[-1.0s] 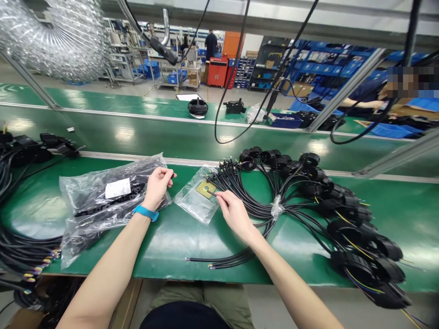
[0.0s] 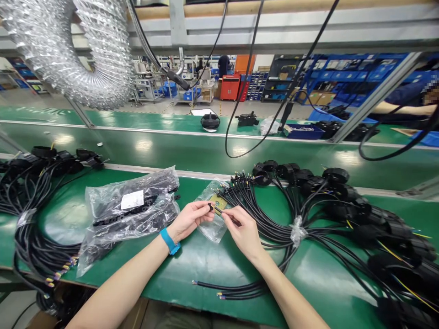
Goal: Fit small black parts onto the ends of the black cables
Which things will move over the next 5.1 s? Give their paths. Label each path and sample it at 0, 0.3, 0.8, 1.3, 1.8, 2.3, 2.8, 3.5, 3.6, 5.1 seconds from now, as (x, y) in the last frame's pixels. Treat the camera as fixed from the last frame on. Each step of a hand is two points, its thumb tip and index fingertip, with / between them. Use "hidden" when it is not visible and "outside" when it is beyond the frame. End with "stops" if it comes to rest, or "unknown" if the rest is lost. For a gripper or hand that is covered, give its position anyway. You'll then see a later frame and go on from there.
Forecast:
black cable: (222, 213) (221, 214) (221, 215) (222, 217) (225, 220) (225, 220) (224, 221) (224, 215) (223, 216) (221, 225)
small black part: (211, 207) (210, 207) (212, 211) (215, 215) (218, 217) (220, 220) (220, 221) (215, 212) (215, 213) (221, 225)
left hand: (210, 207)/(215, 204) (210, 207)/(214, 203) (212, 214)/(215, 208) (215, 220)/(217, 215) (217, 222)/(221, 216) (218, 226)/(223, 219) (218, 226)/(223, 219) (216, 217)/(217, 212) (216, 218)/(217, 213) (221, 232)/(226, 225)
right hand: (225, 216)/(221, 214) (223, 218)/(220, 216) (225, 219)/(222, 214) (227, 221)/(226, 224) (227, 218)/(228, 230) (226, 219)/(227, 231) (224, 220)/(226, 232) (225, 219)/(222, 216) (226, 220)/(224, 219) (222, 225)/(222, 236)

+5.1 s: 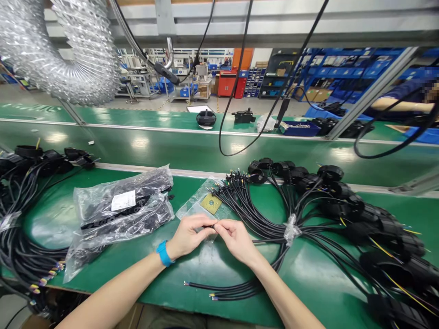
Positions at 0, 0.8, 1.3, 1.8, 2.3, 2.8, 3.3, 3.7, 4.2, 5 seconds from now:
black cable: (214, 226) (211, 219) (210, 218) (210, 222) (210, 224) (211, 220) (210, 219) (211, 222) (211, 221) (237, 187)
left hand: (214, 233)/(219, 226) (211, 224)/(211, 211) (211, 227)/(210, 204) (214, 229)/(214, 221) (213, 232)/(215, 222) (211, 223)/(212, 219) (211, 223)/(212, 219) (212, 226)/(213, 221) (211, 229)/(213, 218) (171, 198)/(172, 194)
right hand: (215, 226)/(215, 237) (216, 226)/(214, 224) (214, 226)/(214, 230) (212, 229)/(214, 234) (211, 231)/(210, 233) (212, 228)/(212, 232) (213, 228)/(211, 229) (213, 229)/(210, 231) (213, 228)/(211, 229) (232, 190)/(238, 186)

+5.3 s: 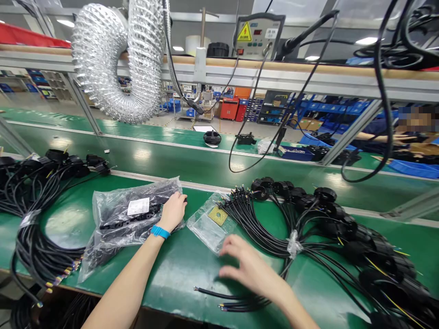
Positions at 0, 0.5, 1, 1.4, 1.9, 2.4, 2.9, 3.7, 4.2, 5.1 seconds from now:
black cable: (209, 292) (213, 293) (221, 227) (224, 225) (223, 225) (223, 225) (224, 225) (225, 227) (224, 227) (226, 233)
small black part: hidden (191, 200) (192, 201) (197, 203) (211, 212) (212, 216) (217, 221) (219, 221) (218, 223) (222, 230)
left hand: (184, 202)/(186, 198) (191, 203)/(193, 199) (193, 204)/(193, 200) (198, 206)/(197, 202) (210, 212)/(213, 210) (213, 217)/(215, 213) (217, 222)/(219, 217) (219, 223)/(220, 211) (219, 226)/(219, 225) (224, 235)/(224, 232)
right hand: (220, 273)/(221, 258) (221, 300)/(224, 289) (223, 231)/(221, 230) (227, 228)/(226, 229) (226, 229)/(223, 227) (229, 231)/(226, 224) (229, 232)/(226, 224) (229, 229)/(225, 228) (229, 234)/(226, 226) (228, 234)/(226, 243)

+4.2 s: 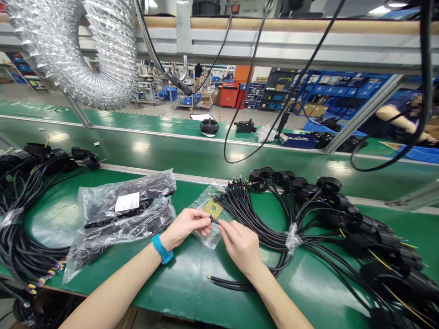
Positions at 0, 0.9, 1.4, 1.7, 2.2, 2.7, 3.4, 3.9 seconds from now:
black cable: (217, 222) (220, 228) (219, 231) (217, 225) (218, 229) (216, 230) stops
small black part: (211, 218) (215, 226) (215, 230) (213, 224) (214, 228) (214, 230) (214, 228) (215, 232)
left hand: (211, 221)/(213, 220) (217, 232)/(217, 227) (217, 236)/(219, 232) (214, 228)/(216, 224) (214, 232)/(216, 228) (213, 234)/(217, 230) (215, 240)/(218, 218) (214, 240)/(218, 228)
right hand: (222, 230)/(220, 221) (221, 230)/(220, 238) (219, 231)/(217, 240) (218, 229)/(213, 228) (219, 234)/(218, 240) (218, 236)/(217, 243) (217, 234)/(213, 232) (217, 236)/(215, 239)

